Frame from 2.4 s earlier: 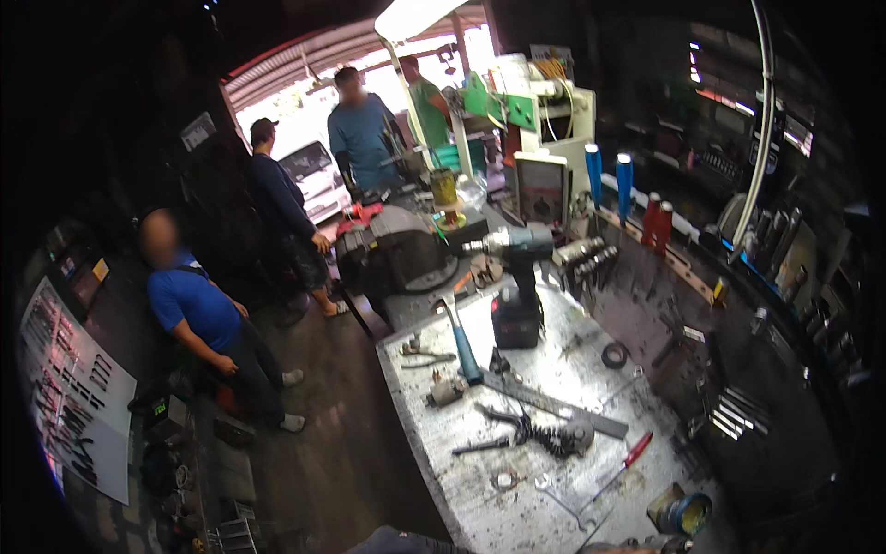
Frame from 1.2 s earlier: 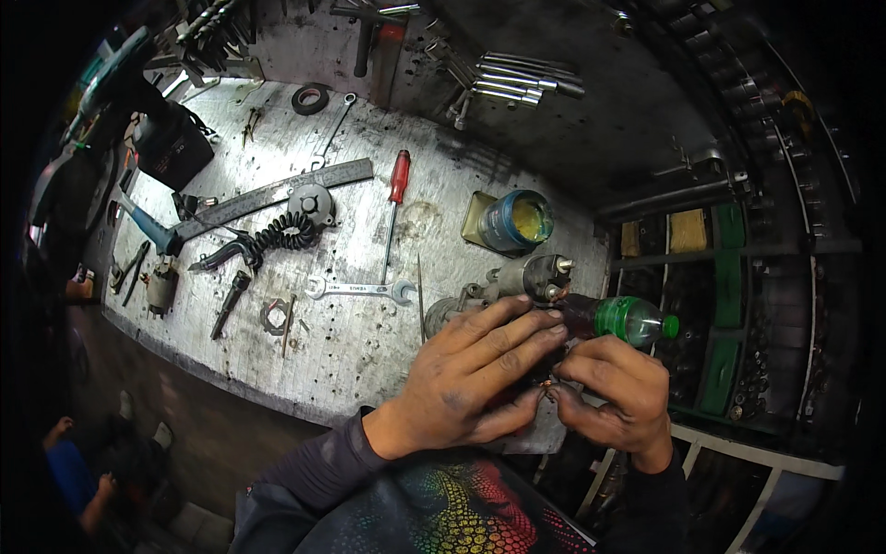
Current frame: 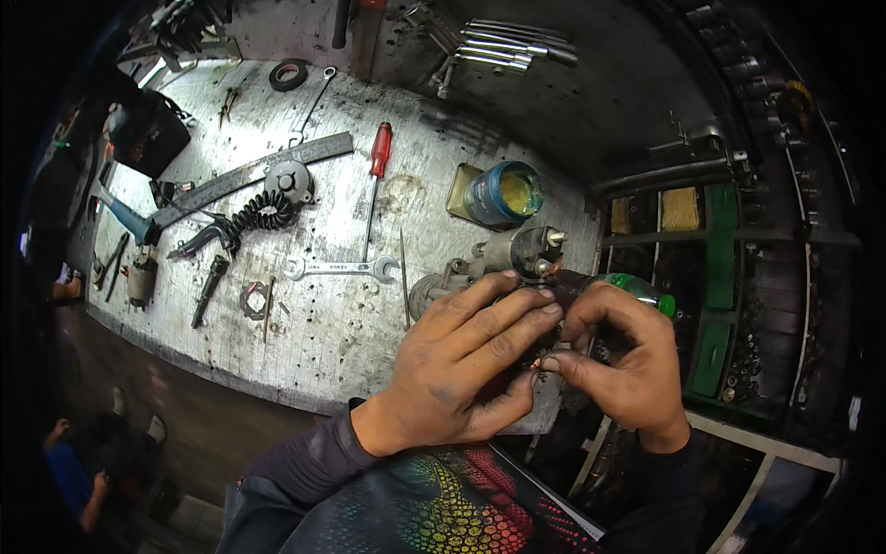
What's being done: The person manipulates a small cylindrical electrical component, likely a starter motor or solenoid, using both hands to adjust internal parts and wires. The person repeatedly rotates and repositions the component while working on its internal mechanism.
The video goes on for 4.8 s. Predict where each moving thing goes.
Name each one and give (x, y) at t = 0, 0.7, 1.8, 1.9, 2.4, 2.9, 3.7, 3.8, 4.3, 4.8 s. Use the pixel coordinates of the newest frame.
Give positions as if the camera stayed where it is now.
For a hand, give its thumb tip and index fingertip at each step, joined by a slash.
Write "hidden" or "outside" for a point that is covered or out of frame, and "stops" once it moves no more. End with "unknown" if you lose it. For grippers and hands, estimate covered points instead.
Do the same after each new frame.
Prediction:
grey metal starter motor: (509, 294) (526, 302) (521, 303) (523, 305) (527, 300) (522, 301) (524, 303) (531, 302) (522, 301) (519, 306)
left hand: (518, 373)/(552, 309) (500, 364)/(531, 303) (500, 360)/(524, 291) (500, 360)/(524, 291) (502, 365)/(532, 293) (501, 363)/(529, 294) (503, 361)/(534, 298) (505, 359)/(536, 294) (502, 359)/(525, 293) (484, 360)/(504, 297)
right hand: (555, 357)/(566, 337) (532, 357)/(541, 305) (522, 349)/(533, 291) (524, 349)/(534, 290) (518, 357)/(533, 294) (523, 356)/(536, 295) (519, 345)/(534, 289) (526, 345)/(534, 283) (526, 350)/(530, 284) (521, 356)/(528, 290)

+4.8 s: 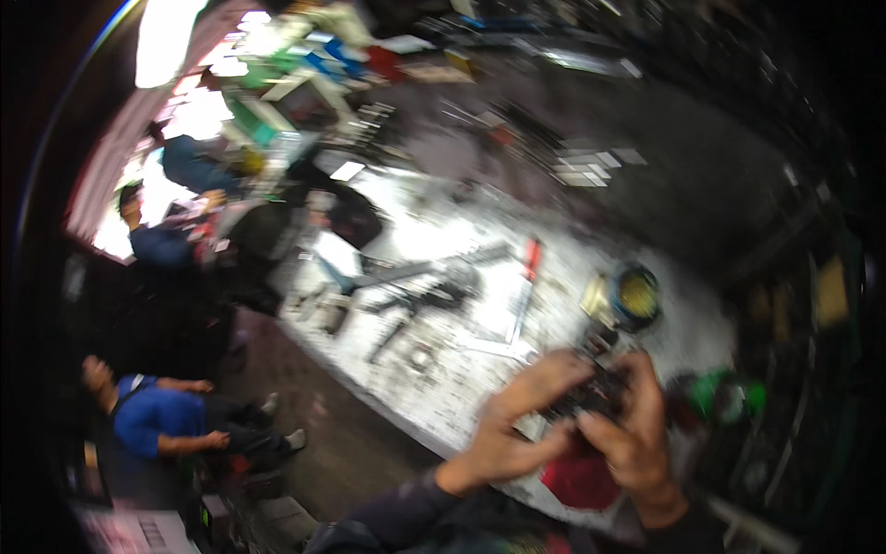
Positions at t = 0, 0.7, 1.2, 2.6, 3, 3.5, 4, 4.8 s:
grey metal starter motor: (592, 381) (591, 383) (589, 384) hidden hidden hidden hidden (574, 386)
left hand: (560, 424)/(580, 371) (587, 400)/(603, 364) (610, 413)/(625, 377) (614, 414)/(630, 373) (611, 410)/(629, 374) (620, 404)/(640, 370) (625, 417)/(647, 382) (631, 440)/(649, 381)
right hand: (582, 421)/(605, 369) (583, 479)/(581, 463) (383, 525)/(303, 494) (159, 430)/(142, 414) (305, 439)/(264, 409) (524, 477)/(521, 456) (506, 448)/(504, 425) (495, 391)/(498, 383)

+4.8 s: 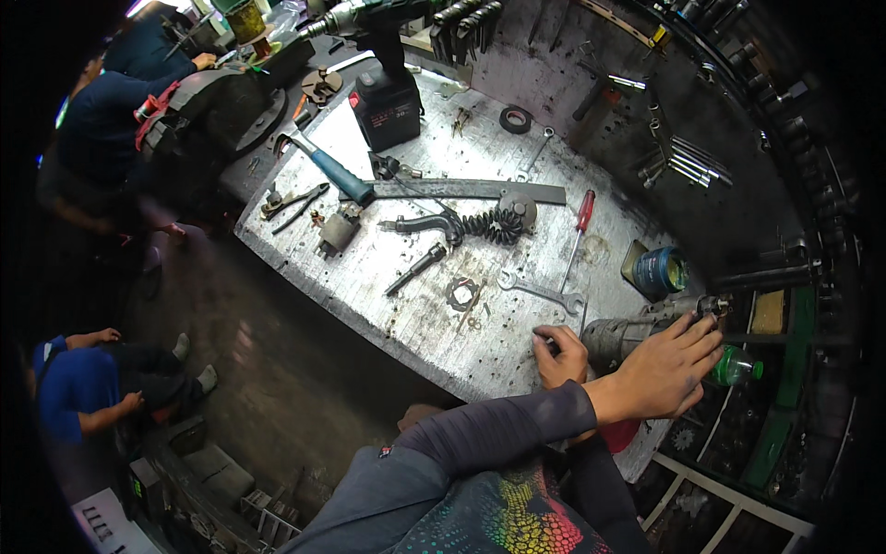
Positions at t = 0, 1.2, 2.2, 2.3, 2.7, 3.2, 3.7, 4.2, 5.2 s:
grey metal starter motor: (648, 343) (687, 353) (696, 344) (696, 344) (704, 343) (692, 340) (679, 334) (672, 333) (661, 333)
left hand: (697, 391)/(717, 348) (677, 380)/(695, 347) (659, 371)/(697, 338) (659, 373)/(696, 338) (670, 388)/(710, 337) (669, 385)/(705, 341) (676, 389)/(707, 345) (678, 392)/(710, 346) (685, 389)/(714, 349)
right hand: (535, 338)/(537, 330) (706, 346)/(708, 330) (710, 375)/(715, 360) (710, 373)/(715, 357) (716, 365)/(722, 349) (693, 376)/(697, 361) (694, 380)/(698, 365) (695, 385)/(699, 372) (698, 383)/(701, 377)

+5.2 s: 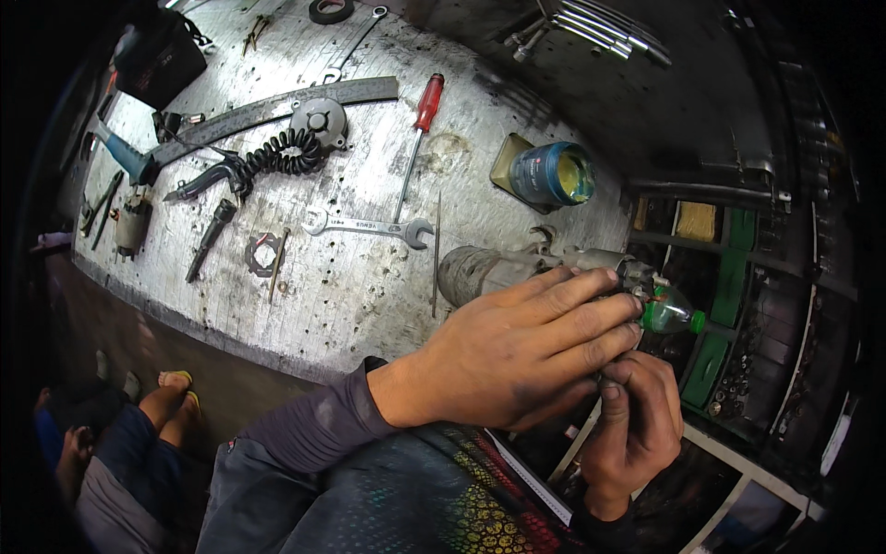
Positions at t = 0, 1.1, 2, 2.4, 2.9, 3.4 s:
right hand: (604, 374)/(610, 365) (611, 388)/(618, 372) (619, 375)/(634, 358) stops

